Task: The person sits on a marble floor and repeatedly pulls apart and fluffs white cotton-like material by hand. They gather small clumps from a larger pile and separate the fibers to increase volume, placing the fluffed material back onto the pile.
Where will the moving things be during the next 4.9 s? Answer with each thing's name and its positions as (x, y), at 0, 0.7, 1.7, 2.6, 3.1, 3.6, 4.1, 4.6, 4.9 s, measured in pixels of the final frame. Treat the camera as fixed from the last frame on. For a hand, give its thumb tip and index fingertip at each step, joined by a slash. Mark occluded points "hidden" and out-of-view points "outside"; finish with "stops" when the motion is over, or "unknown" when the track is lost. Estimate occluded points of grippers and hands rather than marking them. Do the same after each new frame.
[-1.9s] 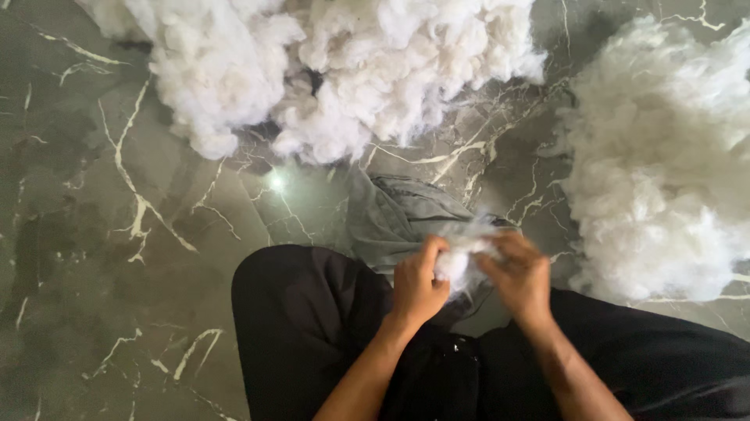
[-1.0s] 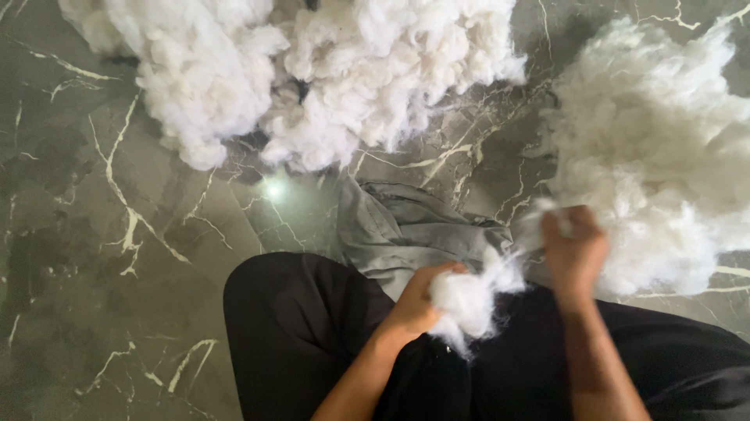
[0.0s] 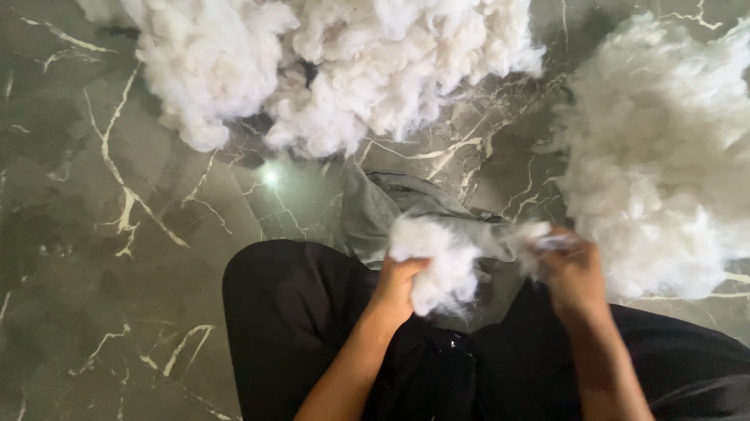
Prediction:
small clump of white cotton: (438, 264) (449, 260) (460, 260) (456, 252) (455, 252) (456, 257) (456, 260) (430, 246) (436, 251)
left hand: (434, 255)/(438, 243) (450, 256)/(448, 237) (464, 272)/(461, 240) (449, 251)/(449, 235) (455, 266)/(452, 233) (460, 266)/(457, 244) (457, 268)/(448, 238) (422, 239)/(421, 218) (437, 251)/(430, 220)
right hand: (536, 244)/(530, 231) (480, 264)/(485, 252) (487, 256)/(486, 249) (495, 255)/(497, 232) (476, 264)/(476, 261) (487, 262)/(484, 250) (486, 268)/(474, 256) (492, 260)/(491, 242) (476, 260)/(471, 249)

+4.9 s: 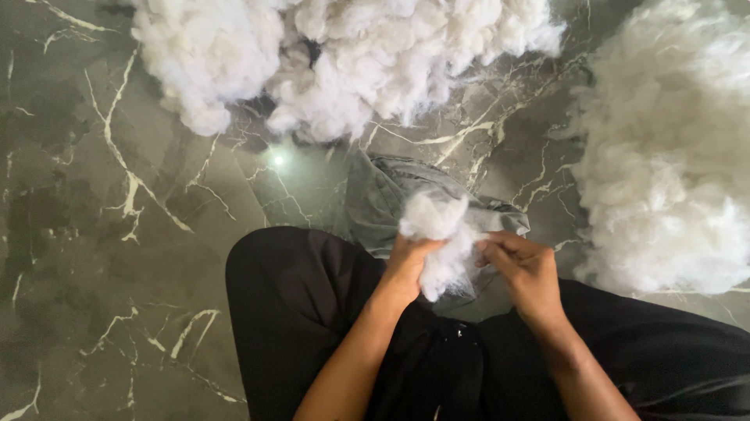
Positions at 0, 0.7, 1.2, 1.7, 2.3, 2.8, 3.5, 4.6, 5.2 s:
small clump of white cotton: (442, 242) (453, 263) (449, 255) (441, 243) (455, 252) (439, 245) (439, 246) (452, 247) (448, 245)
left hand: (442, 241)/(436, 209) (455, 257)/(454, 222) (445, 247)/(448, 221) (441, 237)/(445, 214) (460, 259)/(450, 221) (442, 247)/(442, 220) (443, 246)/(440, 222) (455, 251)/(445, 224) (446, 244)/(432, 213)
right hand: (483, 251)/(477, 240) (559, 218)/(558, 211) (480, 257)/(480, 240) (518, 233)/(515, 221) (543, 219)/(536, 215) (587, 213)/(587, 204) (550, 220)/(548, 211) (518, 241)/(506, 233) (529, 227)/(520, 228)

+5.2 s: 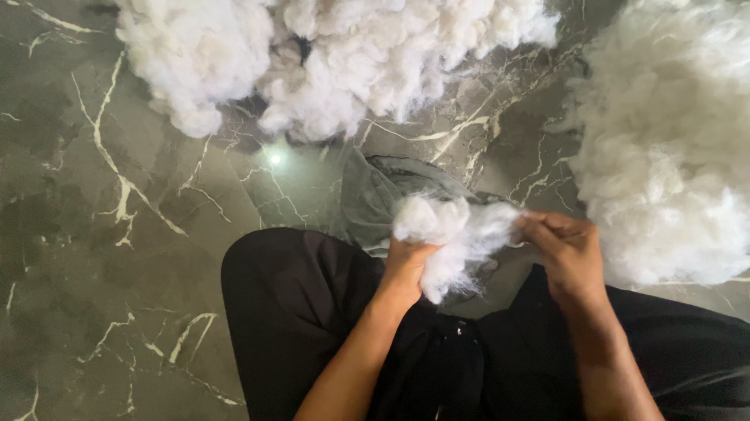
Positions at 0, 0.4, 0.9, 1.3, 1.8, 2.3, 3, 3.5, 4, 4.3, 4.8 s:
small clump of white cotton: (445, 242) (457, 247) (462, 251) (457, 248) (455, 254) (460, 248) (462, 253) (474, 254) (460, 253) stops
left hand: (444, 241)/(429, 210) (464, 255)/(452, 216) (464, 262)/(458, 221) (461, 253)/(448, 218) (454, 252)/(449, 220) (463, 242)/(459, 214) (466, 239)/(459, 229) (476, 256)/(478, 235) (478, 254)/(464, 232) (469, 253)/(458, 240) (472, 254)/(457, 224)
right hand: (527, 223)/(518, 224) (499, 241)/(496, 226) (510, 231)/(503, 230) (548, 218)/(536, 215) (569, 212)/(571, 200) (491, 246)/(489, 226) (554, 218)/(558, 191) (521, 235)/(506, 224) (490, 238)/(492, 230) (555, 209)/(549, 204) (494, 246)/(491, 230)

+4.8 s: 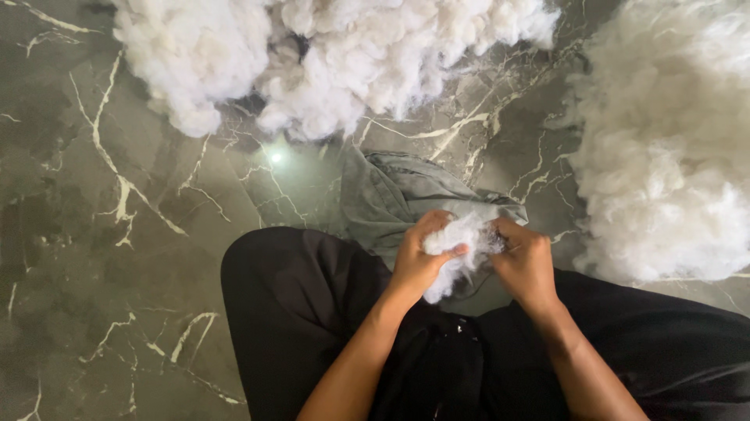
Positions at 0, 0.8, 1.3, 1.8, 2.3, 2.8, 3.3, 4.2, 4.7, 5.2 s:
small clump of white cotton: (457, 249) (454, 248) (459, 244) (452, 239) (467, 251) (463, 247) (469, 238) (469, 245) (473, 240) (461, 247)
left hand: (471, 250)/(455, 220) (455, 234)/(454, 218) (473, 251)/(455, 225) (466, 245)/(449, 226) (481, 256)/(472, 228) (465, 257)/(460, 210) (458, 248)/(468, 234) (468, 245)/(464, 239) (463, 253)/(465, 243) (451, 230)/(446, 219)
right hand: (493, 242)/(489, 226) (523, 213)/(517, 205) (484, 248)/(483, 237) (558, 208)/(550, 191) (551, 216)/(543, 197) (471, 249)/(469, 230) (485, 247)/(484, 219) (491, 235)/(496, 221) (523, 227)/(525, 209) (556, 212)/(556, 200)

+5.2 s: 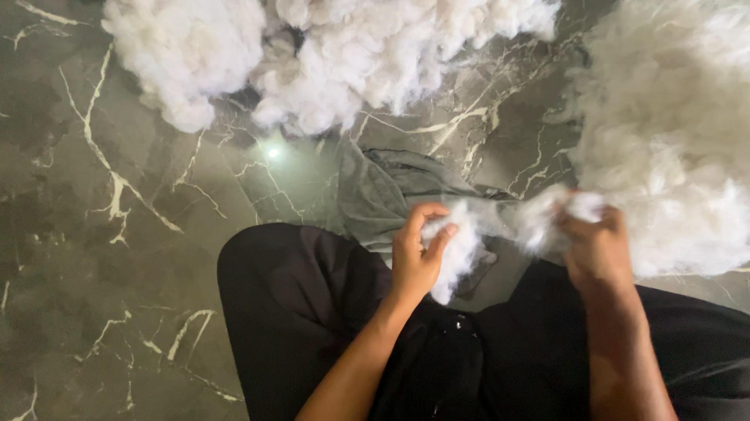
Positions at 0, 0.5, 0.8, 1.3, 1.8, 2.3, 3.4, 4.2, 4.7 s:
small clump of white cotton: (462, 243) (471, 248) (465, 254) (470, 253) (462, 247) (475, 232) (483, 236) (483, 224) (472, 245)
left hand: (452, 227)/(447, 215) (459, 232)/(456, 224) (413, 207)/(415, 201) (464, 240)/(460, 230) (414, 212)/(411, 205) (474, 245)/(457, 215) (438, 237)/(429, 185) (455, 240)/(454, 224) (474, 242)/(463, 224)
right hand: (558, 209)/(558, 196) (477, 245)/(475, 231) (503, 263)/(494, 251) (478, 253)/(474, 241) (517, 245)/(511, 231) (494, 232)/(490, 212) (508, 235)/(506, 213) (515, 224)/(514, 206) (506, 253)/(492, 225)

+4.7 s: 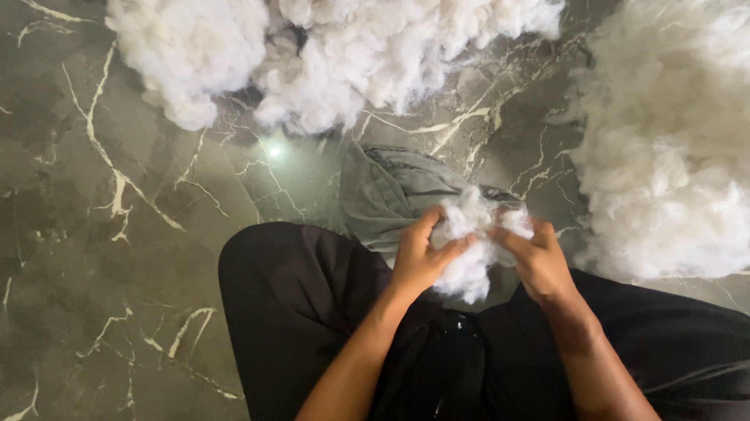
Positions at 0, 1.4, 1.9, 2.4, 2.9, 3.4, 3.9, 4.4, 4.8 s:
small clump of white cotton: (472, 243) (473, 248) (473, 253) (480, 234) (469, 245) (478, 242) (472, 260) (456, 242) (456, 241)
left hand: (475, 241)/(464, 222) (467, 242)/(463, 233) (462, 230)/(453, 218) (455, 229)/(450, 203) (473, 246)/(470, 235) (476, 243)/(468, 219) (471, 258)/(477, 240) (446, 218)/(434, 194) (429, 211)/(426, 202)
right hand: (506, 252)/(493, 224) (483, 242)/(482, 230) (487, 250)/(482, 233) (532, 235)/(520, 223) (489, 234)/(492, 214) (546, 214)/(547, 199) (520, 210)/(520, 203) (469, 251)/(469, 230) (524, 212)/(524, 205)

